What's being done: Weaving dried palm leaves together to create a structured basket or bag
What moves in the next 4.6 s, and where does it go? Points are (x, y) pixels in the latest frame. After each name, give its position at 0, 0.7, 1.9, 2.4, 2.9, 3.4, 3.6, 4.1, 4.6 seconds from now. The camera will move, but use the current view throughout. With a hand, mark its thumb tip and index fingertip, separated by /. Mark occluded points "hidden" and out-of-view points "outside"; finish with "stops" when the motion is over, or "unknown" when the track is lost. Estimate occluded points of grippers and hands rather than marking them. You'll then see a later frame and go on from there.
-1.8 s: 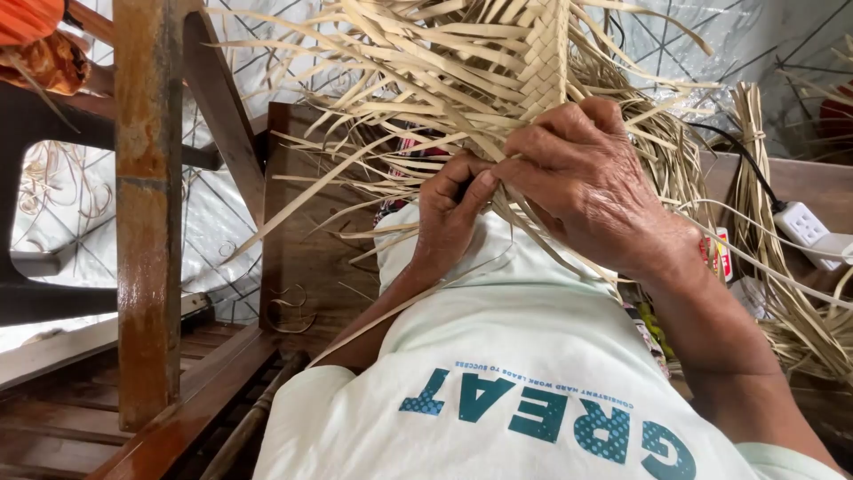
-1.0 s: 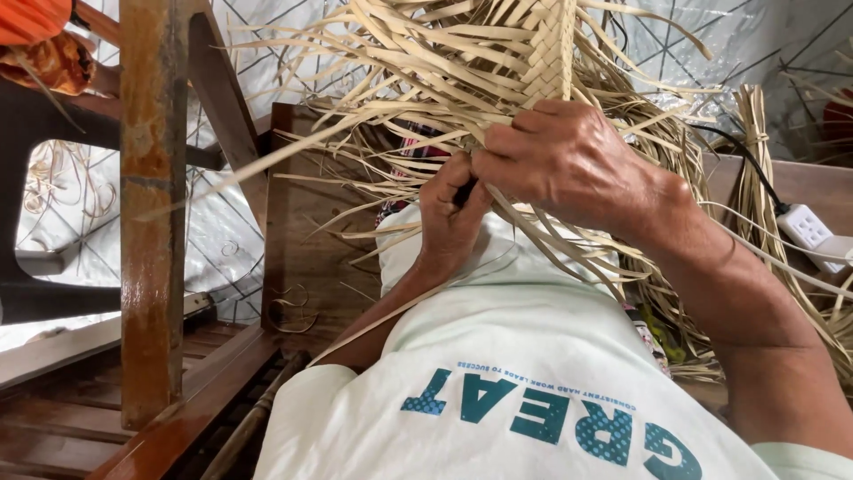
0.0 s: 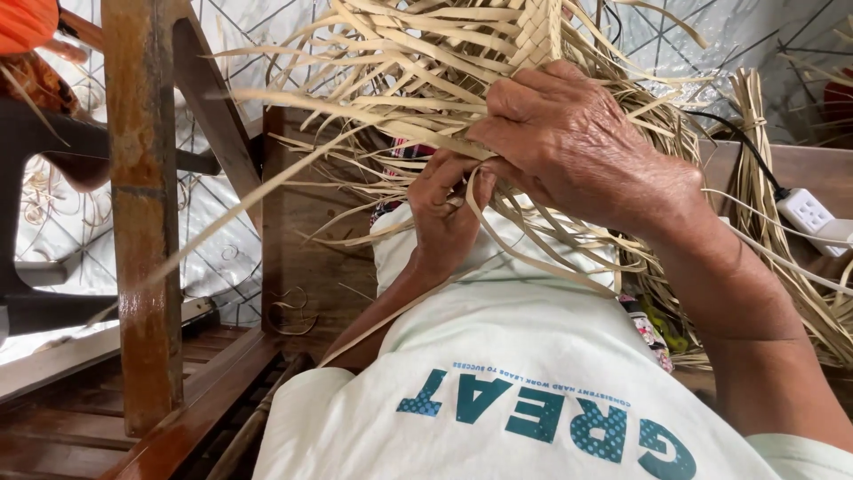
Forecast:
right hand: (486, 166)/(485, 139) (471, 159)/(469, 129) (522, 244)/(521, 231) (552, 191)/(531, 153) (510, 178)/(492, 165) (497, 163)/(495, 160) (487, 141)/(487, 143) (513, 165)/(521, 151) (497, 171)/(505, 157)

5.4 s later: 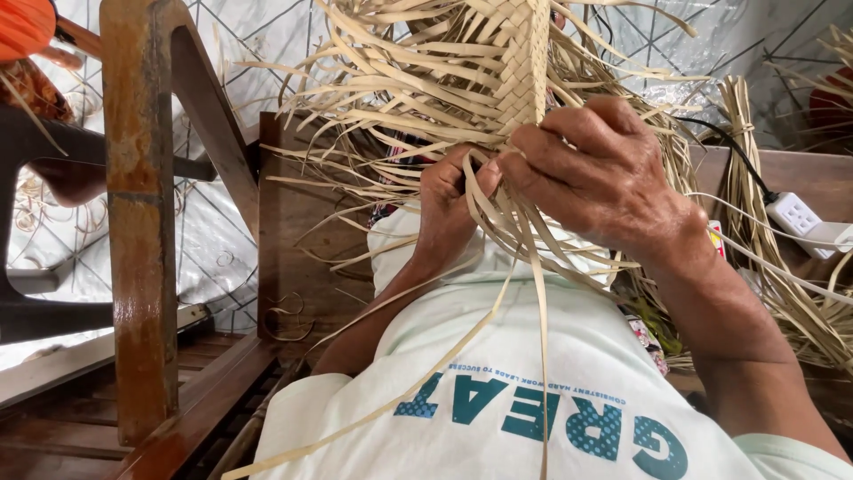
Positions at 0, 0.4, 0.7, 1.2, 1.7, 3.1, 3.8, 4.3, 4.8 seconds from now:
partly woven palm leaf basket: (498, 91) (498, 85) (495, 89) (494, 87) (494, 90) (488, 89) (494, 96) (511, 105) (488, 102)
left hand: (497, 169)/(498, 180) (495, 177)/(497, 172) (494, 164)/(493, 160) (501, 173)/(494, 155) (494, 162)/(494, 163) (497, 149)/(493, 142) (478, 137)/(473, 142) (264, 41)/(302, 80) (253, 29)/(287, 58)
right hand: (510, 154)/(499, 157) (482, 141)/(481, 134) (503, 142)/(511, 142) (492, 158)/(491, 133) (513, 203)/(519, 204) (492, 219)/(480, 196) (500, 258)/(507, 253) (517, 269)/(522, 254) (662, 248)/(619, 231)

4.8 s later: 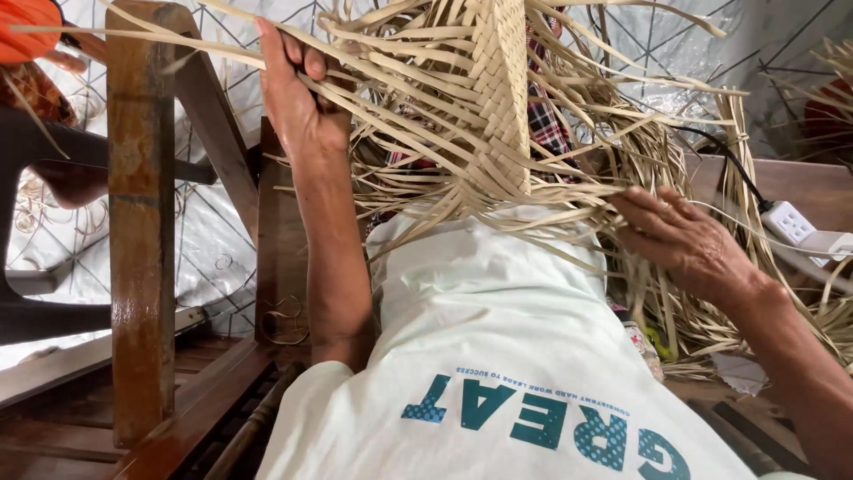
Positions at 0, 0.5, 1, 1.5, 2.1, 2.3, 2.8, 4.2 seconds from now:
left hand: (251, 30)/(285, 59) (267, 90)/(315, 54) (447, 166)/(449, 179) (472, 152)/(463, 177) (498, 170)/(478, 154) (512, 168)/(477, 150) (491, 162)/(465, 145) (473, 157)/(460, 145)
right hand: (658, 250)/(615, 233) (661, 371)/(660, 356) (495, 227)/(547, 126) (491, 201)/(527, 116) (501, 214)/(534, 125) (516, 193)/(511, 156) (488, 154)/(482, 144) (482, 126)/(495, 130)

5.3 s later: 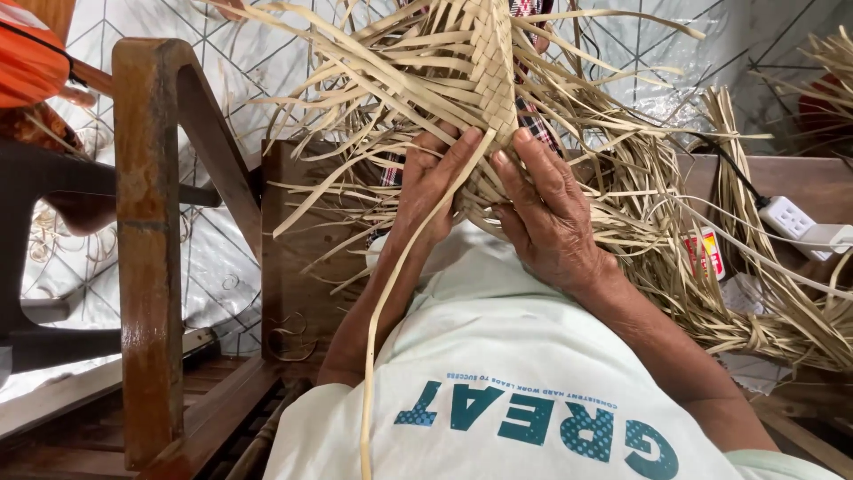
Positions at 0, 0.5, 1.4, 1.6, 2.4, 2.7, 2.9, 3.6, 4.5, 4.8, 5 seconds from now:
partly woven palm leaf basket: (475, 101) (481, 108) (503, 54) (507, 54) (483, 63) (492, 49) (499, 42) (496, 41) (566, 15) (559, 28) (551, 46)
left hand: (476, 139)/(489, 124) (491, 144)/(490, 171) (510, 108)/(511, 129) (518, 89)/(523, 105) (483, 62)/(492, 63) (487, 33)/(499, 34) (495, 30)/(507, 48) (510, 39)/(510, 29) (544, 46)/(540, 66) (558, 100)/(560, 99) (566, 79)/(567, 72)
right hand: (493, 203)/(492, 161) (502, 223)/(538, 146) (512, 203)/(567, 132) (507, 194)/(564, 122) (497, 180)/(542, 91) (506, 164)/(552, 75) (507, 169)/(551, 84) (502, 164)/(524, 152) (544, 61)/outside (503, 22)/outside (534, 6)/outside

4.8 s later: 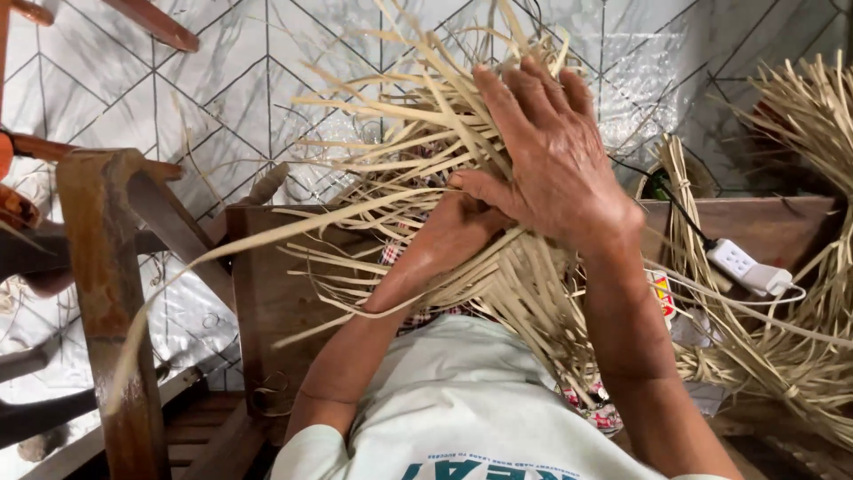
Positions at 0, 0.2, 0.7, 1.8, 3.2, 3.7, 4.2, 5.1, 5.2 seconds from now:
partly woven palm leaf basket: (509, 165) (503, 175) (482, 203) (487, 196) (496, 217) (504, 207) (495, 197) stops
left hand: (512, 221)/(514, 215) (517, 216)/(520, 199) (504, 259)/(509, 249) (443, 302)/(448, 247) (485, 263)/(483, 271) (488, 263)/(479, 276) (486, 255)/(482, 282) (482, 262)/(480, 277) (483, 261)/(481, 277)
right hand: (449, 180)/(484, 69) (486, 127)/(492, 125) (432, 233)/(448, 132) (474, 163)/(485, 142) (451, 221)/(461, 144) (520, 254)/(541, 215) (497, 291)/(551, 239) (478, 302)/(551, 239) (479, 304)/(549, 243)

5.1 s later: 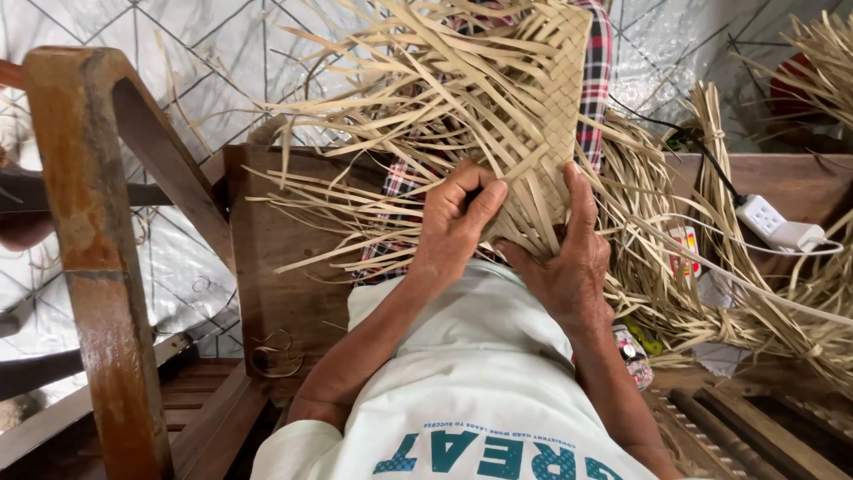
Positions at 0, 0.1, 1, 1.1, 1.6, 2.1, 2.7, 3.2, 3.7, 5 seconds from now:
partly woven palm leaf basket: (520, 123) (519, 121) (525, 118) (528, 109) (514, 117) (522, 128) (527, 128) (537, 125) (537, 125) (529, 136)
left hand: (506, 188)/(502, 207) (506, 188)/(502, 207) (507, 178)/(503, 204) (507, 177)/(503, 203) (497, 178)/(498, 203) (501, 195)/(504, 207) (507, 210)/(515, 201) (514, 210)/(520, 195) (506, 217)/(500, 220) (507, 192)/(508, 207)
right hand: (495, 242)/(579, 165) (495, 245)/(577, 170) (538, 231)/(574, 177) (554, 241)/(584, 201) (577, 299)/(573, 306) (605, 293)/(590, 286) (495, 187)/(500, 163) (485, 167)/(504, 179) (489, 169)/(509, 174) (543, 308)/(513, 293)

